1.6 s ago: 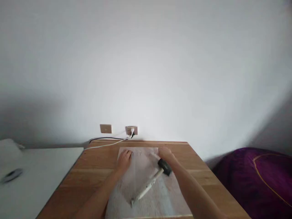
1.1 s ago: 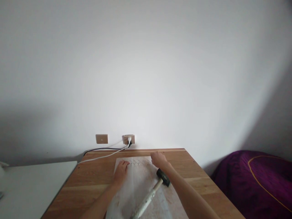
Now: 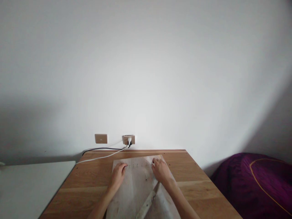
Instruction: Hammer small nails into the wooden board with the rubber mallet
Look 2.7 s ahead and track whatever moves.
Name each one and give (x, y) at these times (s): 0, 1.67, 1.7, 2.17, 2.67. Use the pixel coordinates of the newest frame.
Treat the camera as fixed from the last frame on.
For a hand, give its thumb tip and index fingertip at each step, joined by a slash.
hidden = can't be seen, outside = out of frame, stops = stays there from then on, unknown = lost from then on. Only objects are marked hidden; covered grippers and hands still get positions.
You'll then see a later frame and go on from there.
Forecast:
left hand: (123, 168)/(128, 167) (134, 167)/(132, 169) (134, 168)/(133, 168) (135, 164)/(135, 168) (138, 167)/(139, 167)

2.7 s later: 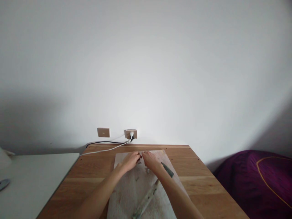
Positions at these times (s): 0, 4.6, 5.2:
pale wooden board: (142, 182) (137, 194) (138, 193)
left hand: (139, 160)/(141, 161) (105, 193)/(109, 187) (125, 184)/(130, 186)
right hand: (147, 158)/(142, 157) (177, 200)/(176, 197) (162, 198)/(162, 197)

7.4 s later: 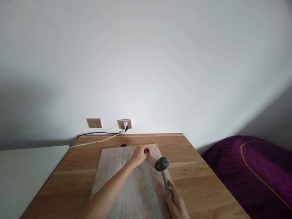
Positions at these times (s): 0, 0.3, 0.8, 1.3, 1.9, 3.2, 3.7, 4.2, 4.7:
rubber mallet with black head and pale handle: (164, 174) (164, 174) (164, 174) (164, 174) (165, 164) (156, 157) (165, 160) (157, 157) (165, 155)
left hand: (147, 153)/(150, 152) (148, 154)/(151, 153) (147, 153)/(151, 152) (148, 154)/(152, 153) (149, 155)/(152, 152) (150, 156)/(151, 145) (148, 153)/(152, 149) (151, 156)/(152, 145) (150, 154)/(152, 149)
right hand: (164, 188)/(164, 180) (163, 188)/(164, 181) (163, 189)/(164, 182) (164, 189)/(164, 181) (164, 173)/(164, 173) (156, 163)/(156, 164) (163, 166)/(164, 168) (156, 165)/(157, 163) (163, 163)/(164, 163)

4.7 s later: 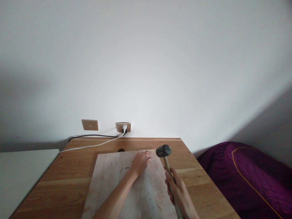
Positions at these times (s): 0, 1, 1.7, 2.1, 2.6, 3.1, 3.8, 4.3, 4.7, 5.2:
rubber mallet with black head and pale handle: (166, 162) (167, 158) (166, 167) (158, 161) (165, 174) stops
left hand: (149, 159)/(152, 154) (150, 161)/(152, 150) (147, 159)/(152, 154) (144, 151)/(146, 144) (131, 166)/(139, 166) (136, 163)/(138, 167) (135, 156)/(139, 157) (137, 163)/(142, 163) (138, 151)/(140, 151) (138, 156)/(139, 155)
right hand: (165, 171)/(165, 170) (166, 169)/(164, 168) (164, 175)/(164, 177) (158, 170)/(158, 168) (164, 186)/(163, 180) (165, 184)/(163, 178) (166, 184)/(163, 179) unknown

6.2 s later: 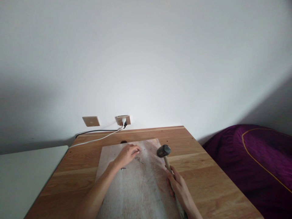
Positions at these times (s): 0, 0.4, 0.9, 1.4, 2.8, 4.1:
rubber mallet with black head and pale handle: (166, 161) (167, 162) (166, 161) hidden (158, 149) (162, 153)
small metal nail: (139, 150) (138, 150) (139, 146) (145, 147) stops
left hand: (137, 152)/(140, 152) (136, 150)/(139, 151) (140, 148)/(142, 148) (145, 148)/(147, 148) (144, 151)/(147, 142) (144, 150)/(147, 143)

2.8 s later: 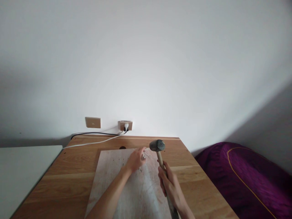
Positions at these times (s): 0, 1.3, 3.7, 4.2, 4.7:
rubber mallet with black head and pale handle: (160, 157) (163, 161) hidden hidden (160, 171)
left hand: (143, 159)/(147, 149) (143, 157)/(147, 151) (128, 163)/(134, 165) (139, 157)/(141, 157) (139, 158)/(140, 159)
right hand: (158, 167)/(157, 163) (161, 168)/(161, 172) unknown

